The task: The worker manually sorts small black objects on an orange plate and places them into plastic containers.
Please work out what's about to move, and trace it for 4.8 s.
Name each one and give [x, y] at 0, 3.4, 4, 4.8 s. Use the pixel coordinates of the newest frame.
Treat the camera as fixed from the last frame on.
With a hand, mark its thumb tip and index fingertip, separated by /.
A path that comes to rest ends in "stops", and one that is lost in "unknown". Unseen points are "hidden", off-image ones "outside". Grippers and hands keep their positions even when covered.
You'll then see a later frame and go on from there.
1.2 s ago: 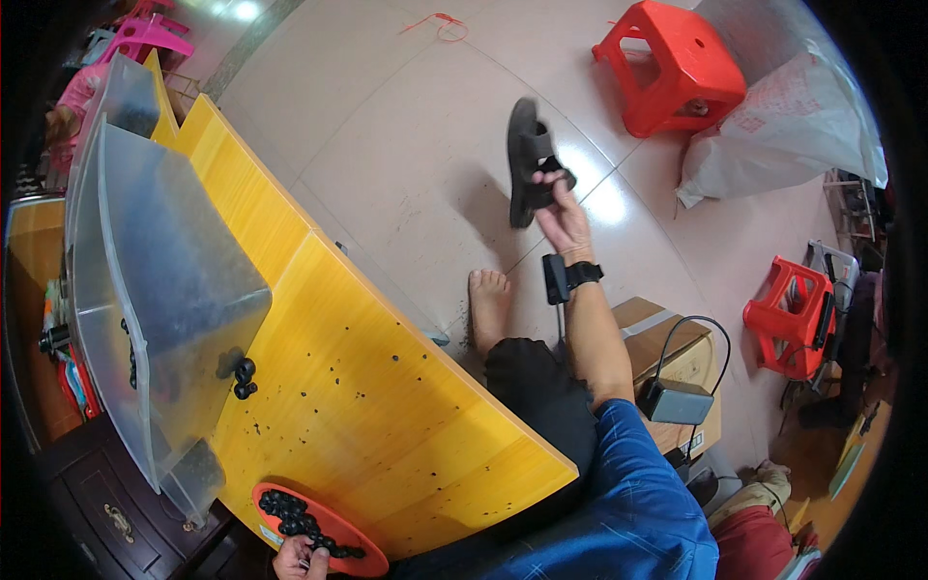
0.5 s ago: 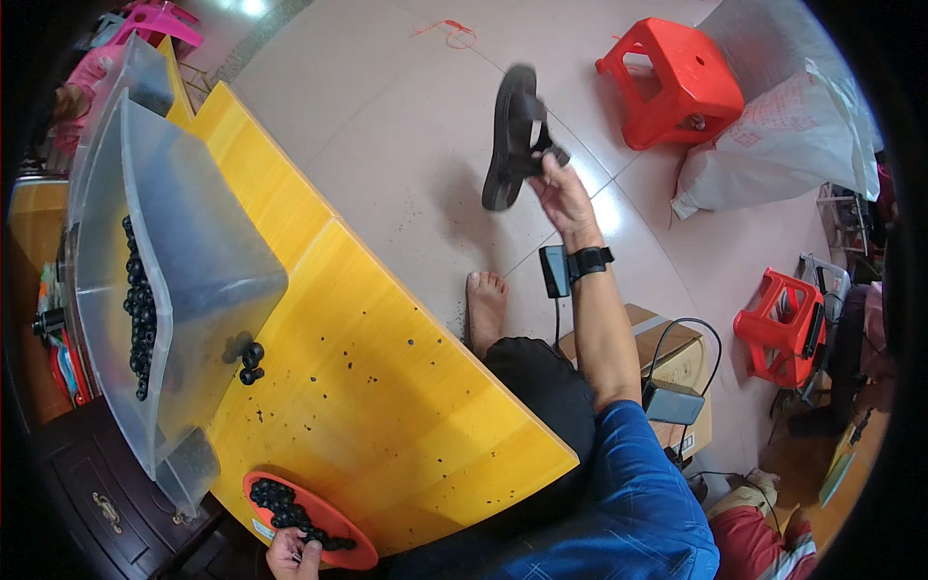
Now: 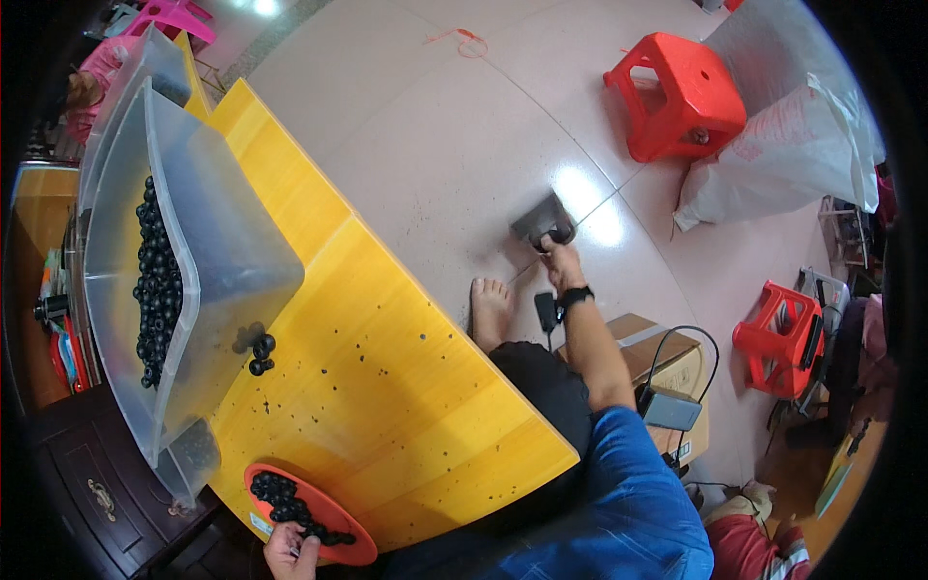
small metal trimming knife: hidden [310, 577] outside outside
small black ring: hidden [323, 575] outside outside
left hand: [314, 537]/[306, 532] outside/[322, 574] outside outside

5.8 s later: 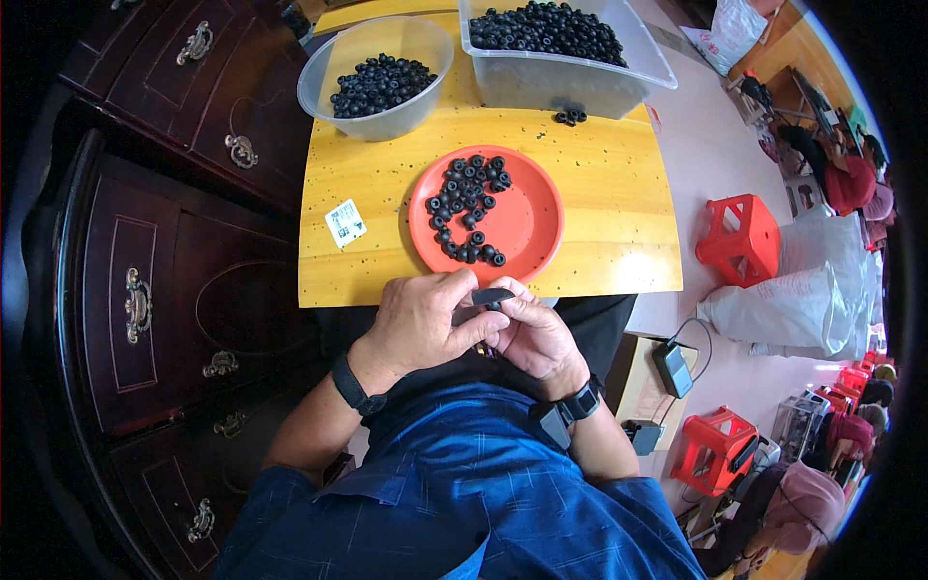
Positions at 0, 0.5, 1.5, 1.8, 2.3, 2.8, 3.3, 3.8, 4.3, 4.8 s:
small metal trimming knife: [486, 297] [488, 294] [480, 284] [342, 71] [406, 231] [408, 231] [455, 262] [512, 283] [459, 260] [458, 257]
handful of small black rings: [480, 252] [480, 252] [480, 252] [480, 252] [498, 255] [517, 257] [536, 260] [521, 264] [509, 304] [510, 307]
left hand: [504, 321]/[468, 301] [505, 318]/[470, 297] [482, 296]/[482, 280] [390, 99]/[378, 84] [425, 246]/[412, 219] [426, 250]/[414, 221] [476, 276]/[469, 259] [517, 301]/[503, 276] [489, 280]/[493, 265] [492, 279]/[494, 266]
right hand: [506, 294]/[493, 289] [511, 296]/[495, 288] [515, 291]/[508, 288] [500, 275]/[506, 248] [455, 287]/[459, 252] [463, 270]/[479, 262] [559, 220]/[528, 221] [540, 239]/[514, 233] [508, 260]/[490, 270] [509, 270]/[497, 279]

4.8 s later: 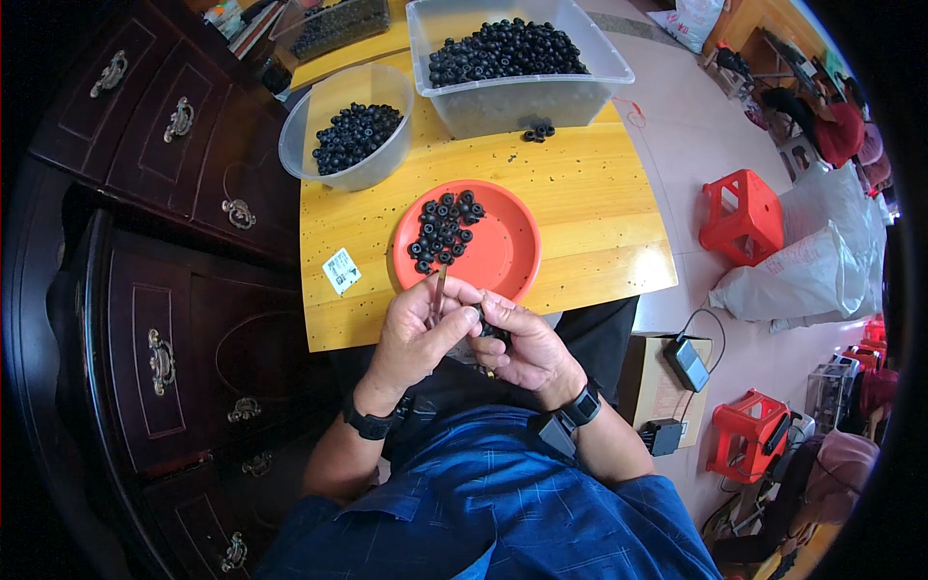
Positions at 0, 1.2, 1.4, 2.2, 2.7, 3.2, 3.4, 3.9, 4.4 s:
small metal trimming knife: [439, 291] [482, 312] [453, 305] [454, 291] [462, 276] [484, 301] [468, 291] [453, 300] [459, 317]
handful of small black rings: [494, 332] [504, 342] [507, 336] [495, 337] [494, 304] [495, 325] [499, 321] [505, 335] [501, 336]
left hand: [473, 308]/[475, 295] [486, 322]/[464, 314] [477, 318]/[464, 308] [466, 306]/[456, 299] [458, 285]/[460, 251] [484, 318]/[482, 290] [475, 307]/[466, 284] [474, 308]/[479, 281] [474, 306]/[474, 287]
right hand: [491, 297]/[481, 307] [496, 297]/[490, 304] [500, 289]/[490, 297] [487, 291]/[480, 301] [510, 265]/[472, 262] [498, 283]/[471, 277] [497, 282]/[478, 277] [493, 286]/[473, 288] [493, 285]/[469, 288]

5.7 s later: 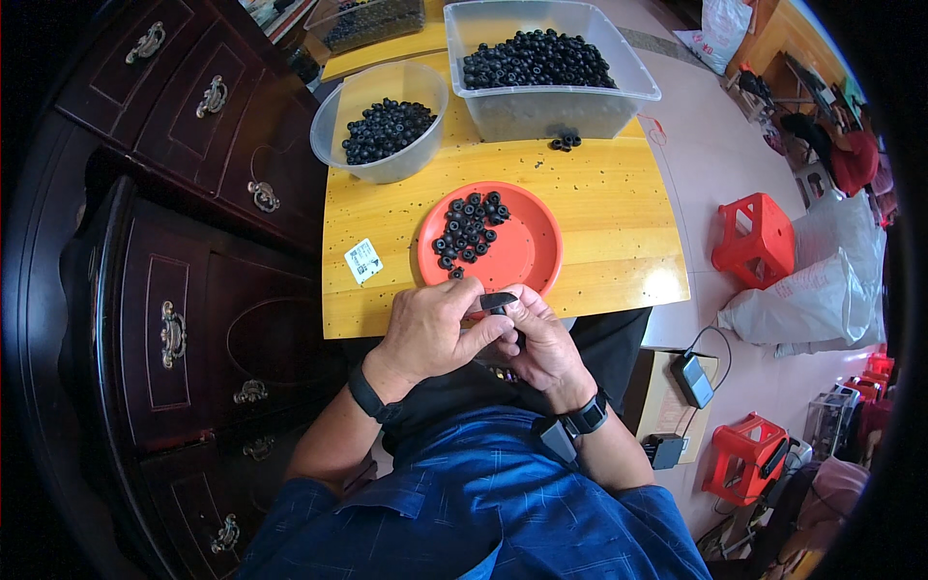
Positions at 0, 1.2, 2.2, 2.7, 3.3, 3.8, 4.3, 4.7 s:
small metal trimming knife: [492, 302] [480, 293] [501, 313] [463, 296] [481, 294] [492, 296] [479, 297] [377, 138]
left hand: [508, 321]/[476, 308] [492, 308]/[487, 293] [498, 320]/[504, 293] [493, 316]/[501, 302] [499, 311]/[484, 293] [507, 314]/[478, 300] [499, 306]/[489, 283] [412, 160]/[401, 136]
right hand: [514, 294]/[503, 303] [508, 290]/[498, 298] [522, 281]/[488, 272] [512, 292]/[501, 304] [522, 288]/[509, 297] [514, 291]/[511, 295] [515, 286]/[509, 291] [532, 278]/[502, 276]

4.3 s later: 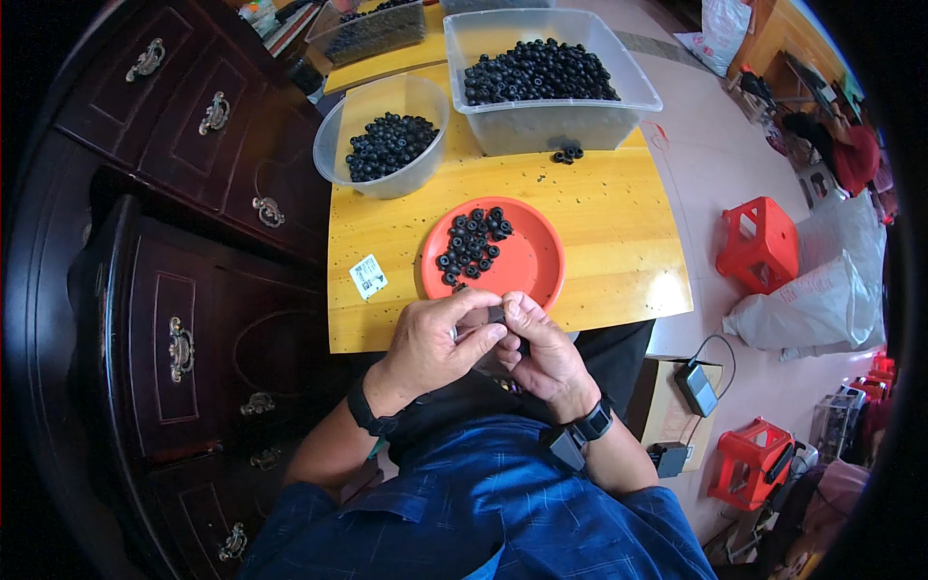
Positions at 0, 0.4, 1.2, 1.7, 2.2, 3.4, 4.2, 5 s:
small metal trimming knife: [483, 315] [380, 159] [492, 311] [490, 340] [492, 309] [483, 308] [485, 275] [487, 330]
handful of small black rings: [523, 347] [526, 340] [528, 329] [523, 341] hidden hidden [533, 320] hidden
left hand: [502, 323]/[492, 301] [415, 181]/[404, 156] [501, 322]/[498, 300] [499, 324]/[500, 304] [515, 334]/[485, 312] [512, 321]/[496, 309] [490, 290]/[486, 258] [495, 344]/[481, 331]
right hand: [518, 304]/[512, 308] [536, 294]/[505, 293] [528, 298]/[510, 293] [522, 303]/[509, 304] [525, 302]/[506, 305] [526, 300]/[511, 303] [532, 286]/[510, 276] [510, 314]/[498, 314]

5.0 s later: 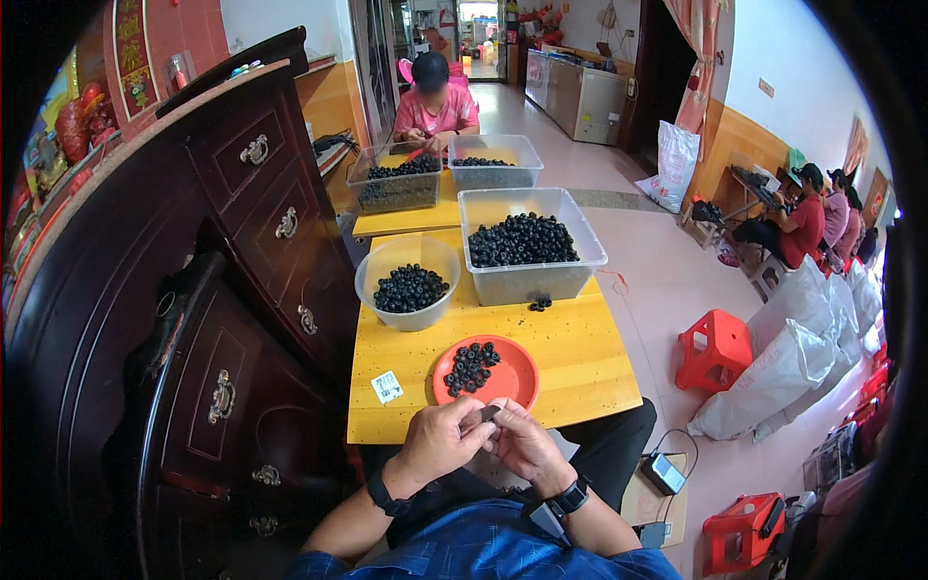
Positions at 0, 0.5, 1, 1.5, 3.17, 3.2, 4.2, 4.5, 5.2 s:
small metal trimming knife: [484, 415] [455, 402] [451, 402] [422, 376] [453, 389] [451, 386] [439, 382] stops
left hand: [490, 425]/[481, 416] [482, 408]/[487, 408] [474, 411]/[475, 404] [440, 379]/[441, 380] [464, 394]/[459, 385] [458, 391]/[452, 383] [448, 396]/[439, 390] [445, 391]/[437, 385] [441, 393]/[435, 387]
right hand: [499, 407]/[491, 408] [497, 403]/[491, 405] [489, 395]/[481, 397] [466, 371]/[453, 374] [476, 383]/[471, 388] [476, 385]/[471, 389] [478, 370]/[484, 343] [464, 378]/[471, 351] [466, 415]/[469, 387]

